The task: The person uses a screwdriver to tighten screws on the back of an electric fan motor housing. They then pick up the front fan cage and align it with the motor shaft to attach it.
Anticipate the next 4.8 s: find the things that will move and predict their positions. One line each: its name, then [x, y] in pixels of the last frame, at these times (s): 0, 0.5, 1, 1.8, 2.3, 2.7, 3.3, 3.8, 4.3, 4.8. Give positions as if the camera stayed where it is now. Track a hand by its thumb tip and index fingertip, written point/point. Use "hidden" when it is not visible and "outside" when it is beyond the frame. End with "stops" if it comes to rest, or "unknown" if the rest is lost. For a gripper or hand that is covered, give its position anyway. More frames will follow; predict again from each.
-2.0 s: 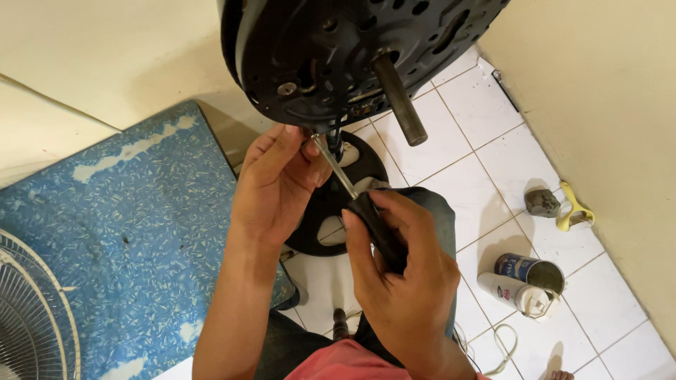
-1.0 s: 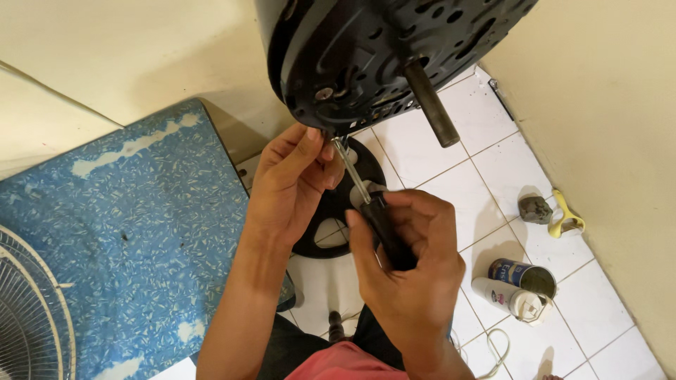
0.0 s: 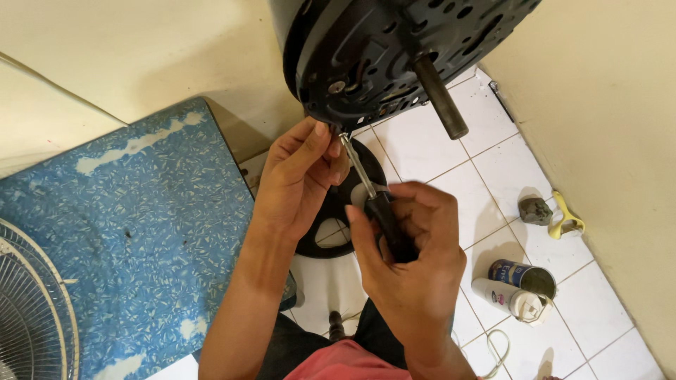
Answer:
left hand: [318, 123]/[338, 129] [318, 123]/[335, 129] [349, 152]/[251, 53] [340, 138]/[248, 2] [344, 137]/[244, 9] [348, 138]/[246, 2] [351, 143]/outside [354, 141]/outside [356, 142]/outside [358, 136]/outside
right hand: [354, 211]/[390, 193] [362, 209]/[395, 191] [376, 202]/[399, 189] [369, 208]/[398, 191] [357, 213]/[395, 191] [373, 206]/[384, 195] [371, 208]/[386, 201] [366, 208]/[391, 194] [381, 191]/[357, 202] [371, 206]/[389, 188]

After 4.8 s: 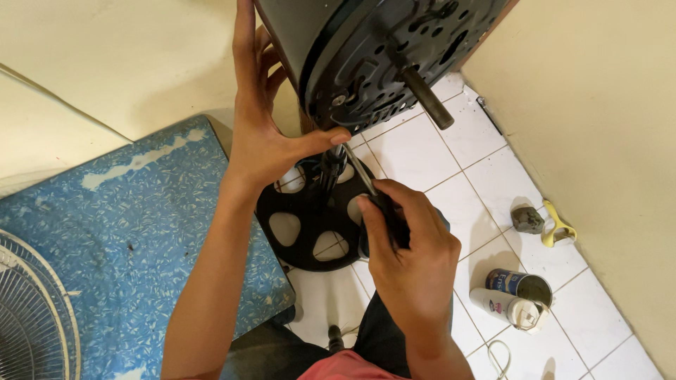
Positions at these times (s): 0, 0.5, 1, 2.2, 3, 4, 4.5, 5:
left hand: [350, 139]/[243, 13] [350, 142]/[245, 15] [352, 137]/[241, 15] [353, 142]/[244, 27] [351, 139]/[236, 24] [353, 140]/[241, 20] [361, 123]/outside [359, 69]/outside
right hand: [365, 202]/[381, 185] [374, 190]/[355, 193] [364, 199]/[374, 182] [372, 205]/[380, 188] [377, 202]/[396, 184] [382, 195]/[364, 198] [370, 202]/[378, 184] [366, 198]/[375, 183]

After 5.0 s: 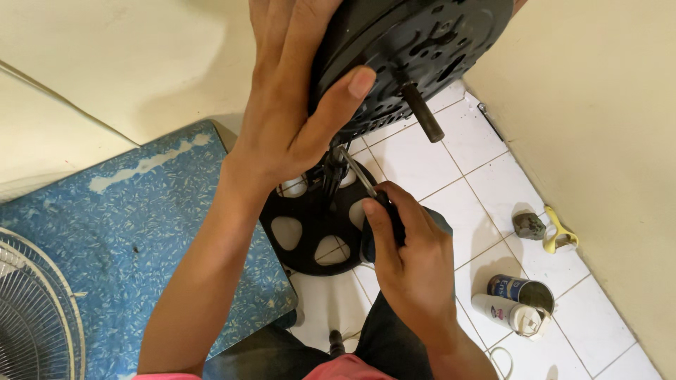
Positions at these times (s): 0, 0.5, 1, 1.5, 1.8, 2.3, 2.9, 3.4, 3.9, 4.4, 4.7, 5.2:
black-handled screwdriver: [379, 199] [382, 197] [377, 200] [374, 204] [372, 203] [370, 205] [366, 192] [373, 203] [367, 194] [397, 214] [525, 141] [512, 63]
black fan motor housing: [391, 55] [395, 52] [397, 52] [399, 53] [396, 54] [395, 53] [399, 52] [401, 53] [400, 51] [393, 44] [412, 50] [389, 38]
left hand: [363, 79]/outside [361, 69]/outside [368, 75]/outside [370, 76]/outside [368, 80]/[342, 1] [367, 79]/outside [376, 83]/[348, 3] [377, 84]/[351, 1] [373, 82]/outside [383, 72]/[394, 2] [394, 68]/[426, 6] [400, 71]/[400, 31]
right hand: [369, 204]/[379, 189] [372, 199]/[372, 187] [363, 206]/[372, 190] [385, 194]/[359, 204] [387, 192]/[366, 207] [385, 193]/[357, 204] [366, 196]/[352, 200] [384, 182]/[371, 205] [365, 194]/[350, 206] [400, 218]/[384, 230] [483, 119]/[504, 126] [448, 49]/outside

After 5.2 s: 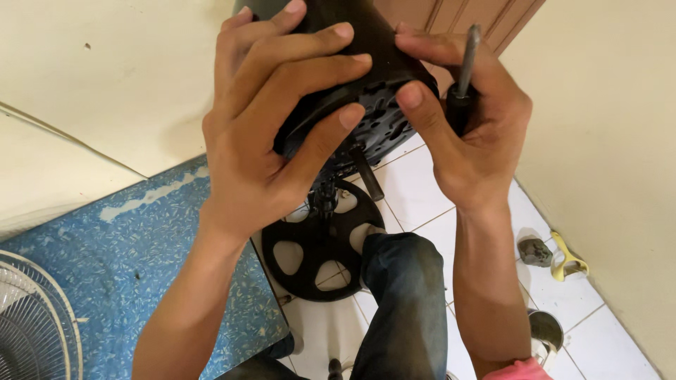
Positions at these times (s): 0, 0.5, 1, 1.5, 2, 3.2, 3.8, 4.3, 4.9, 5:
black-handled screwdriver: [461, 95] [453, 88] [437, 99] [448, 163] [399, 203] [367, 226] stops
black fan motor housing: [343, 79] [333, 84] [324, 82] [338, 86] [344, 87] [363, 83] [354, 87] stops
left hand: [357, 107]/[348, 75] [332, 112]/[328, 45] [330, 98]/[326, 40] [291, 143]/[260, 74] [293, 172]/[283, 157] [309, 163]/[328, 181] [310, 169]/[329, 174] [313, 168]/[335, 168] [315, 169]/[336, 173] [314, 167]/[332, 178]
right hand: [399, 86]/[411, 38] [384, 89]/[393, 39] [376, 87]/[384, 45] [419, 137]/[443, 96] [393, 222]/[392, 186] [361, 239]/[369, 210] [353, 235]/[360, 207] [361, 230]/[350, 227] [377, 217]/[355, 231] [378, 217]/[355, 232]

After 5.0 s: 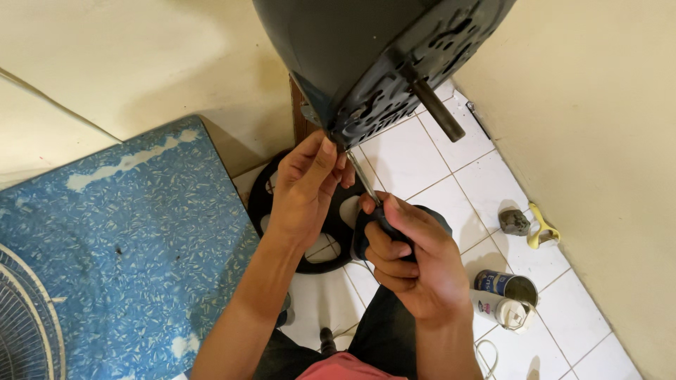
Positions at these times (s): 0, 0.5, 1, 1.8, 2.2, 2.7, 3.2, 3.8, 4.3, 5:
black-handled screwdriver: [381, 208] [382, 202] [378, 206] [375, 213] [411, 190] [408, 188] [414, 186] [413, 194] stops
black fan motor housing: [378, 55] [377, 55] [379, 54] [376, 51] [369, 55] [360, 56] stops
left hand: [326, 140]/[344, 153] [328, 141]/[347, 151] [328, 141]/[349, 147] [322, 137]/[332, 157] [295, 132]/[316, 144] [316, 144]/[349, 135] [326, 149]/[350, 140] stops
right hand: [395, 195]/[368, 210] [375, 206]/[382, 189] [386, 197]/[366, 215] [391, 198]/[362, 215] [410, 191]/[390, 183] [407, 188]/[388, 180] [408, 186]/[415, 170] [428, 175]/[399, 180] [407, 185]/[404, 178] [402, 196]/[413, 179]

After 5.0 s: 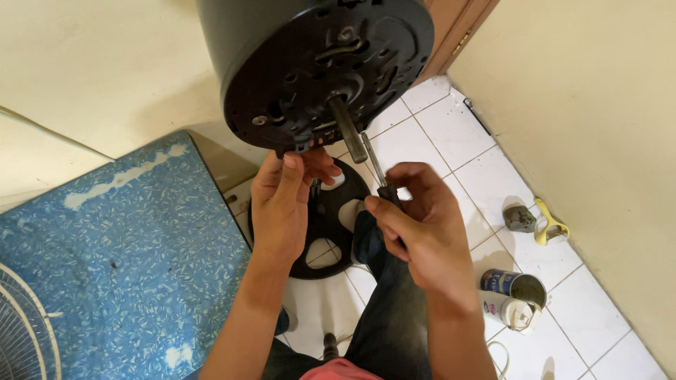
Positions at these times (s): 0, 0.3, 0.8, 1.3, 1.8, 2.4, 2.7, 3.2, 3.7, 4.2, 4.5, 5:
black-handled screwdriver: [387, 192] [388, 188] [382, 190] [387, 189] [380, 188] [379, 193] [381, 192] [369, 199] [376, 200] [367, 203] [377, 204] [449, 142]
black fan motor housing: [319, 61] [317, 60] [309, 61] [309, 64] [307, 64] [308, 64] [308, 64] [306, 64] [307, 63] [310, 62] stops
left hand: [288, 155]/[316, 145] [287, 154]/[315, 146] [283, 156]/[310, 147] [285, 158]/[312, 153] [283, 157]/[307, 151] [284, 156]/[307, 154] [283, 158]/[306, 153] [279, 153]/[305, 154] [276, 153]/[304, 155] [277, 151]/[306, 155] [283, 155]/[307, 157] [236, 155]/[212, 117]
right hand: [374, 196]/[386, 178] [377, 192]/[390, 178] [398, 178]/[365, 189] [377, 200]/[393, 183] [384, 192]/[371, 186] [386, 210]/[372, 188] [377, 204]/[382, 189] [385, 199]/[348, 204] [382, 206]/[366, 201] [385, 200]/[347, 204] [392, 193]/[358, 177] [409, 133]/[425, 102]

